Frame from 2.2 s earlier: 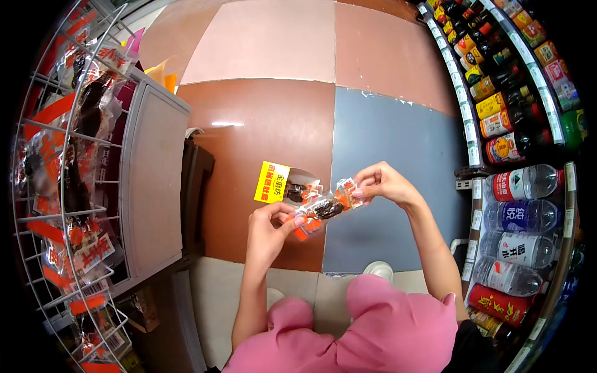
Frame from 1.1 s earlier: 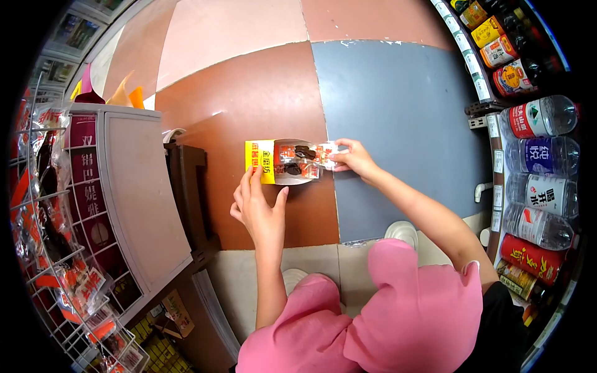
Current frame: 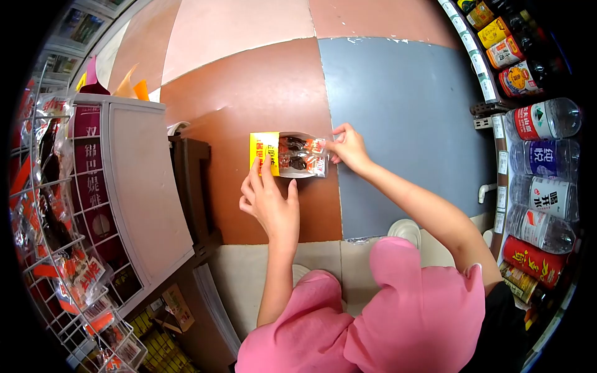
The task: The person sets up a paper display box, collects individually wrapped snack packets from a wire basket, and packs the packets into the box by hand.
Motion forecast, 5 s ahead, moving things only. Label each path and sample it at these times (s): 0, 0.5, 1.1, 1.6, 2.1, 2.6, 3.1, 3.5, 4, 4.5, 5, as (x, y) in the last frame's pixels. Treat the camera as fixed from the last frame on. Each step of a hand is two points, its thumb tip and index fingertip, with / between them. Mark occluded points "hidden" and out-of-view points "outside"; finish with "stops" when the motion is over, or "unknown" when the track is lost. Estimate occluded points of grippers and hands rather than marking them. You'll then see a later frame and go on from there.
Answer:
clear and orange snack packet: (296, 145) (284, 152) hidden hidden hidden hidden hidden hidden hidden hidden hidden
clear and orange snack packet: hidden hidden hidden hidden hidden hidden (298, 175) (304, 167) (319, 160) (302, 163) (294, 164)
left hand: (292, 184)/(267, 159) (285, 181)/(253, 152) (202, 259)/(123, 231) (167, 290)/(98, 263) (166, 291)/(106, 268) (176, 231)/(156, 203) (248, 175)/(249, 171) (261, 169)/(260, 171) (270, 174)/(252, 160) (283, 178)/(261, 163) (283, 179)/(263, 163)
right hand: (321, 143)/(334, 134) (305, 109)/(317, 105) unknown

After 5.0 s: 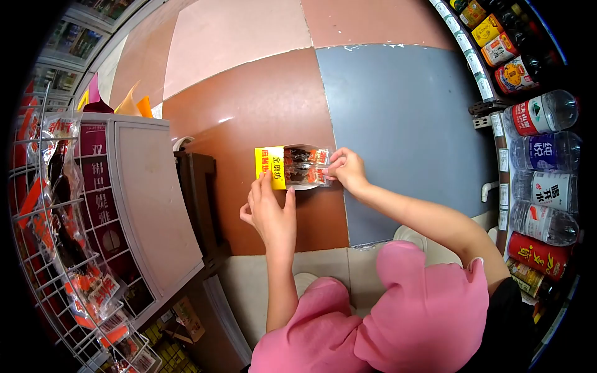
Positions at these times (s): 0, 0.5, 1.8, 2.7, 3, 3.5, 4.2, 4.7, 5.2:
clear and orange snack packet: hidden hidden (34, 156) hidden (139, 30) (284, 169) (308, 197) (294, 162) (329, 151)
left hand: (289, 190)/(268, 175) (296, 189)/(268, 172) (200, 275)/(147, 261) (210, 263)/(170, 247) (218, 243)/(196, 208) (238, 195)/(243, 186) (287, 194)/(286, 187) (276, 187)/(276, 184) (272, 186)/(265, 179)

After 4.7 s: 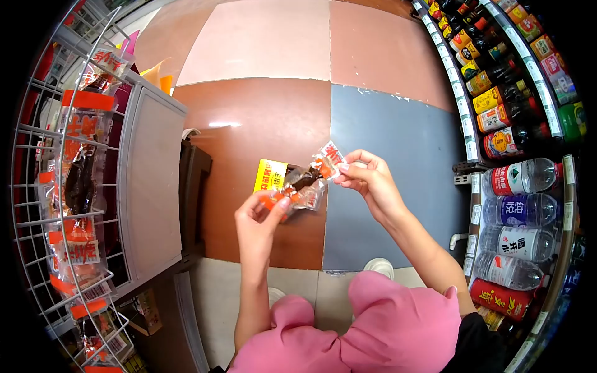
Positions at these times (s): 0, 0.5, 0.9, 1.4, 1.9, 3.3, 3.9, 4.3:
clear and orange snack packet: (305, 179) (332, 178) (319, 189) (296, 188) (293, 188) hidden hidden hidden
left hand: (284, 197)/(283, 195) (275, 197)/(269, 189) (281, 205)/(265, 186) (286, 206)/(266, 188) (288, 206)/(267, 187) (244, 252)/(224, 231) (218, 278)/(199, 266) (217, 273)/(204, 261)
right hand: (342, 164)/(344, 163) (359, 170)/(361, 170) (343, 191)/(344, 189) (316, 189)/(323, 191) (313, 192)/(330, 197) unknown

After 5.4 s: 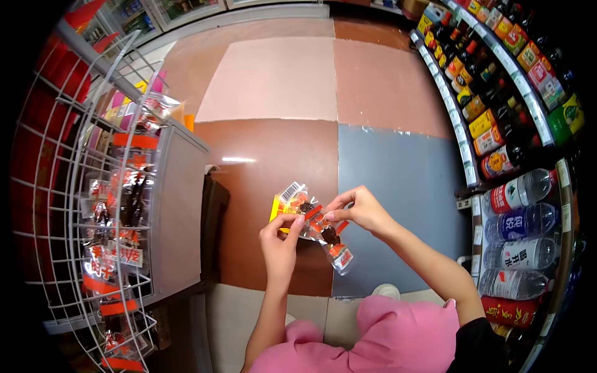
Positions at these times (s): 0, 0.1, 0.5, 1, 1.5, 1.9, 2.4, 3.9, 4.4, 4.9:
yellow paper display box: (284, 213) (284, 213) (284, 213) (284, 213) (284, 213) (284, 213) (294, 216) (296, 215) stops
clear and orange snack packet: (329, 236) (330, 237) (320, 226) (318, 210) (318, 219) (317, 224) (327, 210) (310, 213) stops
clear and orange snack packet: (306, 207) (311, 211) (347, 212) (339, 202) (339, 202) (339, 202) (339, 202) (339, 202) (339, 202) (348, 212)
left hand: (301, 218)/(302, 218) (301, 217)/(302, 219) (287, 217)/(291, 220) (289, 219)/(290, 220) (289, 219)/(295, 221) (285, 224)/(293, 223) (287, 215)/(286, 210) (295, 229)/(280, 207) stops
right hand: (327, 217)/(326, 215) (330, 217)/(328, 216) (356, 209)/(356, 208) (340, 209)/(334, 211) (339, 214)/(335, 215) (340, 217)/(337, 218) (349, 210)/(344, 209) (313, 223)/(310, 212) (308, 230)/(297, 217) (355, 218)/(361, 214)

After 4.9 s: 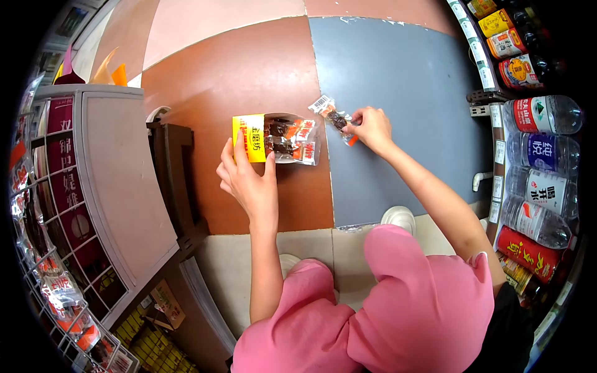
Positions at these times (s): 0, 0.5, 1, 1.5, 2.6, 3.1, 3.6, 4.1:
clear and orange snack packet: (337, 120) (320, 91) (265, 144) (276, 146) (307, 139) (288, 143) (280, 146) (277, 149)
left hand: (271, 155)/(240, 133) (283, 149)/(266, 132) (251, 149)/(253, 147) (233, 148)/(242, 146) (286, 159)/(272, 144) (264, 160)/(240, 145) (267, 162)/(239, 145) (267, 159)/(235, 143)
right hand: (349, 127)/(356, 121) (340, 108)/(343, 106) (321, 125)/(313, 107) (313, 148)/(315, 152) (341, 114)/(345, 109) (319, 141)/(324, 139) (310, 147)/(317, 143) (309, 135)/(327, 129)

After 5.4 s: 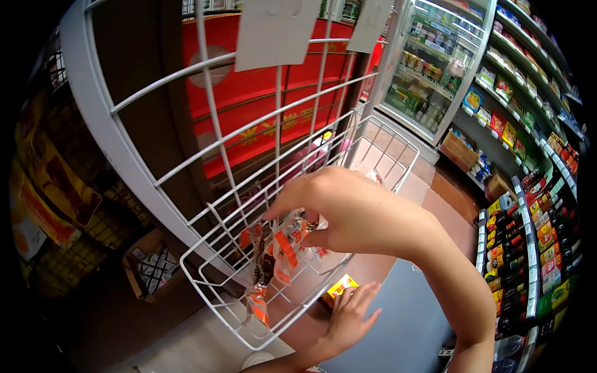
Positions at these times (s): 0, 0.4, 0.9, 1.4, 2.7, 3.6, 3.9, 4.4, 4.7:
clear and orange snack packet: hidden hidden hidden (466, 136) (368, 321) (376, 309) (374, 303) (374, 307) (379, 315)
clear and orange snack packet: hidden hidden hidden (448, 163) (402, 304) stops
left hand: (378, 310)/(378, 286) (376, 310)/(377, 285) (375, 312)/(374, 288) (377, 311)/(376, 291) (369, 302)/(368, 295) (370, 309)/(369, 307) (359, 292)/(356, 292) (356, 295)/(353, 294) (352, 290)/(349, 284)
right hand: (307, 235)/(276, 215) (309, 238)/(277, 232) (311, 239)/(297, 245) (486, 141)/(488, 129) (378, 307)/(379, 310) (381, 306)/(380, 308) (389, 307)/(383, 306) (390, 310)/(386, 310) (393, 320)/(390, 319)

